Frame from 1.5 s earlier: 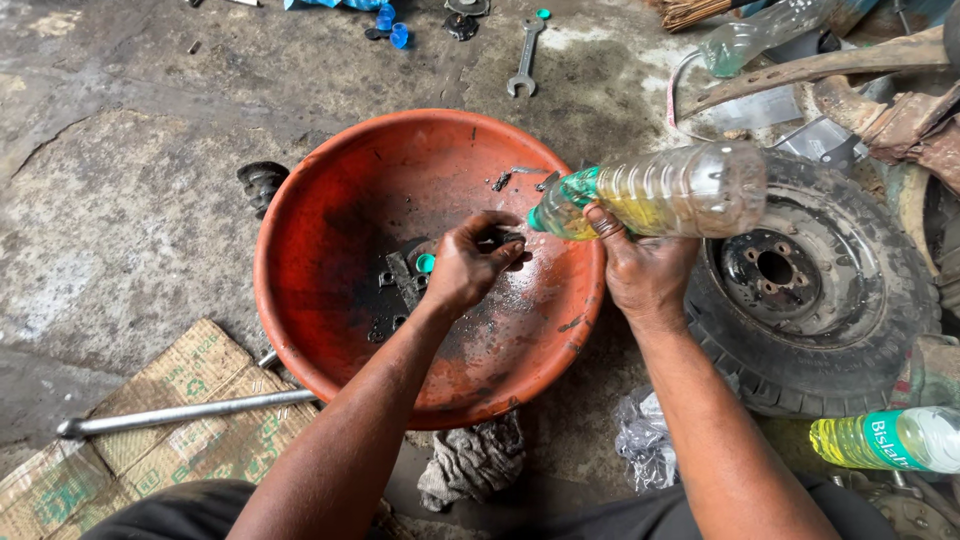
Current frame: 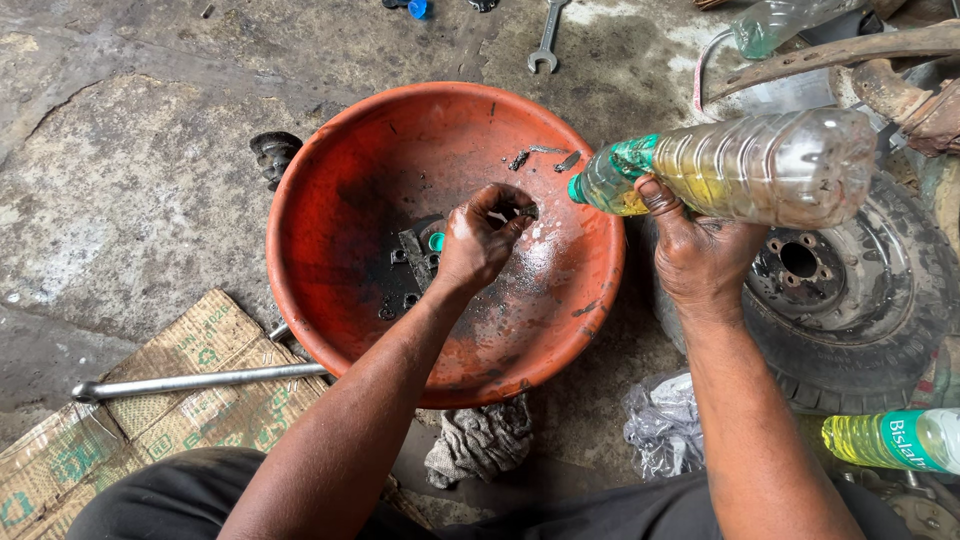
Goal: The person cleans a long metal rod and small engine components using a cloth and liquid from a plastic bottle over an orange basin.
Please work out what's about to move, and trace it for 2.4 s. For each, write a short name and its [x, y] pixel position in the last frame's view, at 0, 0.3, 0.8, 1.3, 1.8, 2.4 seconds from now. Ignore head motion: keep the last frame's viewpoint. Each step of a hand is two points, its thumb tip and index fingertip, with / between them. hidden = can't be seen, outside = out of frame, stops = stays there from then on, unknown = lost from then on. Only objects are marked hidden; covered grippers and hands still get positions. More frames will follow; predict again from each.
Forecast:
right hand: [647, 182]/[675, 161] [638, 186]/[666, 165] [635, 187]/[661, 165] [638, 183]/[667, 164] [631, 186]/[656, 170] [630, 186]/[653, 171]

